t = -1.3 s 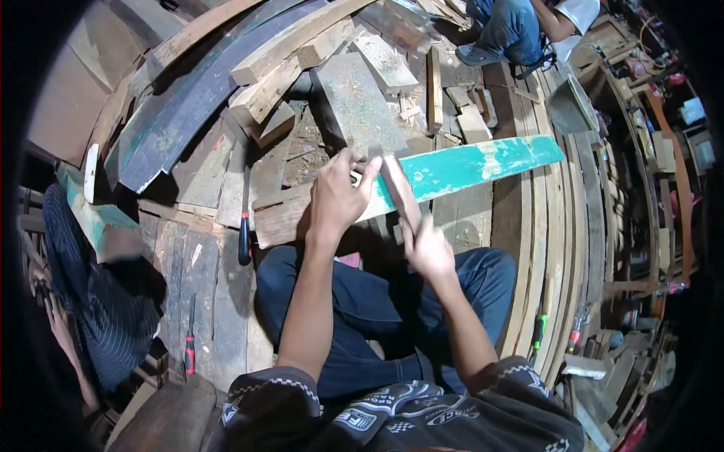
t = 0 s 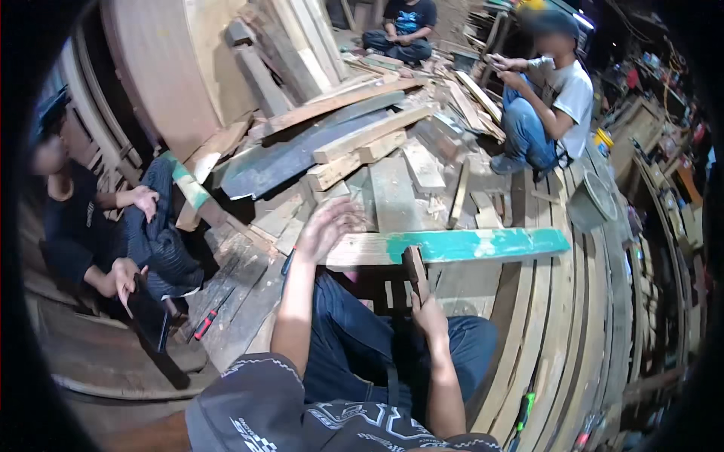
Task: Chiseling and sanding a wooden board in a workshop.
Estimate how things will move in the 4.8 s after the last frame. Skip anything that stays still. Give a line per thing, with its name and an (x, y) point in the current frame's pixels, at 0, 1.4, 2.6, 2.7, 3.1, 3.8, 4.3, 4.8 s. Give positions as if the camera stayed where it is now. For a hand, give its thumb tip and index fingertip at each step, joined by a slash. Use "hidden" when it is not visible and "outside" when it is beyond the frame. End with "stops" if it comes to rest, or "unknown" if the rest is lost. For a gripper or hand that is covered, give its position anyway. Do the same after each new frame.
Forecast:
flat wooden sanding stick: (417, 277) (423, 279) (525, 361) (524, 358) (510, 367) hidden hidden (520, 367)
black smartphone: (147, 315) (389, 276) (500, 370) (500, 372) (505, 378) (506, 355) (499, 335) (497, 341)
left hand: (320, 211)/(345, 199) (377, 294)/(406, 280) (491, 337)/(518, 371) (493, 338)/(519, 374) (494, 355)/(516, 381) (502, 339)/(506, 361) (500, 329)/(502, 342) (491, 334)/(505, 344)
right hand: (412, 290)/(426, 299) (420, 298)/(430, 297) (510, 376)/(518, 381) (506, 374)/(515, 380) (499, 374)/(513, 375) (513, 365)/(527, 367) (500, 357)/(503, 335) (473, 372)/(515, 344)

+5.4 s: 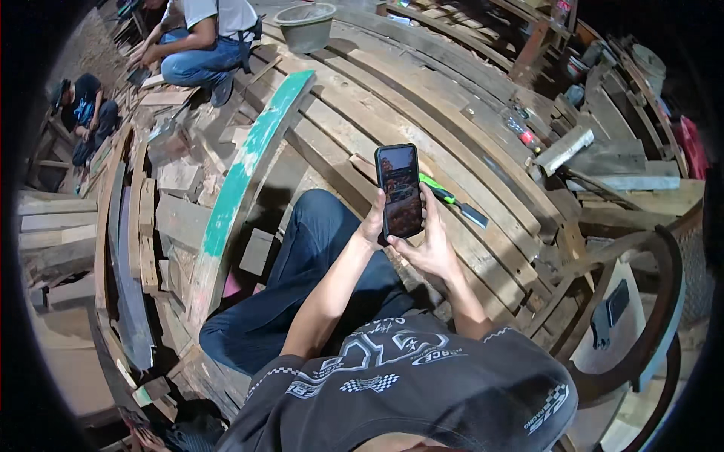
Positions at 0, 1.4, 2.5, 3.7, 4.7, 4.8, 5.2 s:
green-painted wooden board: (235, 183) (235, 183) (235, 183) (235, 183) (250, 213) stops
black smartphone: (400, 191) (616, 305) (608, 311) hidden hidden hidden hidden
green-handled chisel: (455, 202) (455, 202) (455, 202) (196, 269) (196, 292) (201, 292) (207, 296)
left hand: (375, 187)/(419, 180) (192, 217)/(191, 212) (197, 225)/(194, 220) (191, 238)/(186, 238) (200, 246)/(195, 253) stops
right hand: (391, 236)/(426, 180) (618, 298)/(621, 327) (459, 199)/(463, 184) (240, 301)/(226, 284) (208, 333)/(203, 324) (212, 336)/(210, 325) (225, 339)/(219, 329)

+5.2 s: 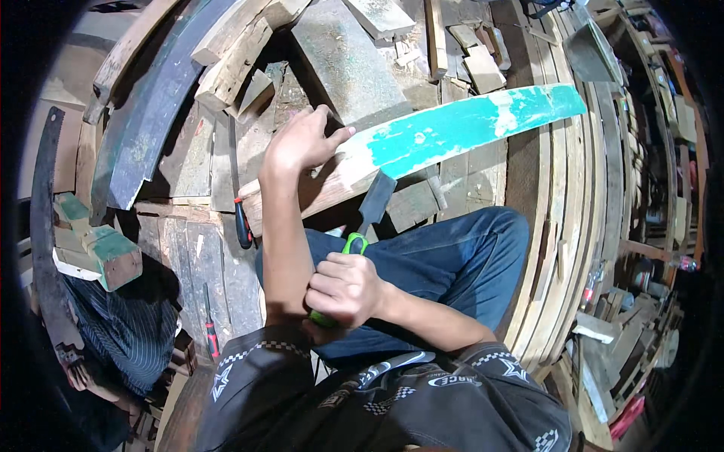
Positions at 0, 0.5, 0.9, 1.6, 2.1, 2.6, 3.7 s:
green-handled chisel: (354, 245) (364, 246) (369, 246) (372, 238) (374, 237) (369, 244) (382, 226)
right hand: (321, 308)/(325, 293) (335, 317)/(343, 301) (339, 313)/(356, 299) (340, 307)/(362, 290) (353, 309)/(368, 290) (353, 316)/(366, 297) (365, 300)/(374, 280)

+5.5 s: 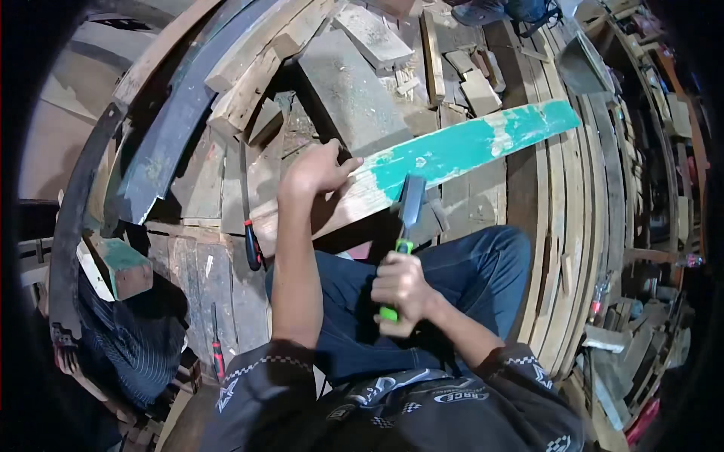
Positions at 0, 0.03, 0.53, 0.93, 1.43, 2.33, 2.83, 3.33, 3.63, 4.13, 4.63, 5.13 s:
green-handled chisel: (403, 247) (403, 252) (416, 231) (417, 238) (419, 235) (417, 240) (410, 247) stops
left hand: (359, 158)/(331, 155) (358, 158)/(331, 155) (363, 159)/(333, 153) (362, 160)/(334, 156) (360, 157)/(331, 153) (360, 157)/(331, 153) (393, 208)/(372, 143) (396, 228)/(377, 135) (395, 231)/(386, 132) (393, 230)/(380, 140) stops
right hand: (389, 303)/(402, 286) (390, 312)/(402, 294) (392, 304)/(401, 286) (390, 311)/(404, 292) (401, 307)/(411, 287) (392, 314)/(403, 294) (391, 317)/(401, 298) (384, 330)/(399, 308) (389, 328)/(401, 307) (391, 329)/(401, 305) (383, 329)/(394, 307) (390, 326)/(401, 304)

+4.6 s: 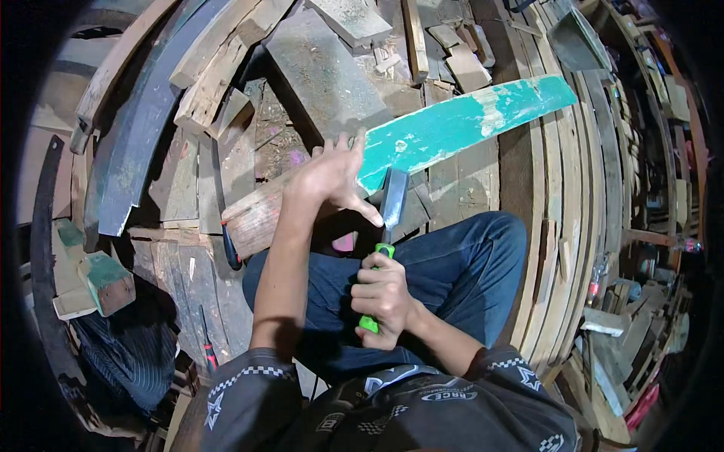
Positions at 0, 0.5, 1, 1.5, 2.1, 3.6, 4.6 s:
green-handled chisel: (385, 249) (389, 246) (388, 250) (387, 247) (387, 248) (397, 236) (385, 236)
left hand: (371, 222)/(354, 127) (373, 222)/(355, 124) (370, 223)/(355, 127) (374, 225)/(354, 126) (373, 221)/(354, 126) (383, 209)/(358, 124) (382, 205)/(359, 119)
right hand: (365, 330)/(376, 307) (373, 327)/(383, 304) (373, 333)/(382, 309) (374, 330)/(382, 306) (371, 329)/(381, 305) (385, 317)/(391, 292) (367, 310)/(374, 287)

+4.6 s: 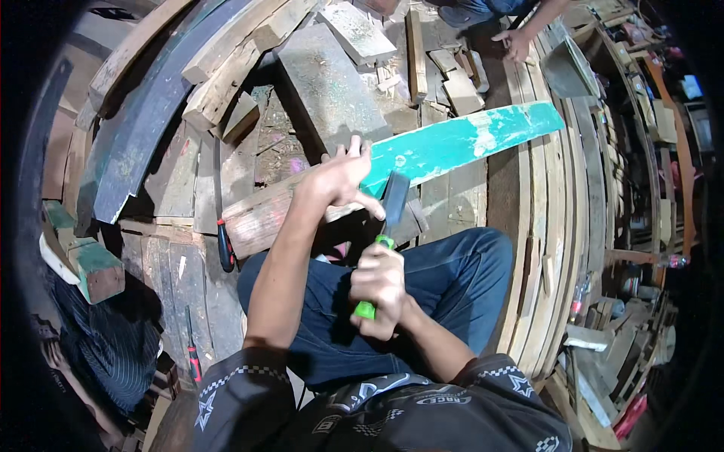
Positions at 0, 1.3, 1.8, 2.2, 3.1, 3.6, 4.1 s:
green-handled chisel: (384, 243) (394, 232) (405, 222) (407, 236) (414, 238) (449, 228) (463, 232)
left hand: (379, 215)/(363, 133) (389, 205)/(361, 140) (393, 206)/(363, 139) (375, 216)/(363, 136) stops
right hand: (363, 313)/(371, 290) (376, 302)/(385, 282) (397, 297)/(402, 276) (403, 310)/(407, 292) (408, 309)/(414, 293) (466, 284)/(441, 277) (501, 261)/(490, 246)

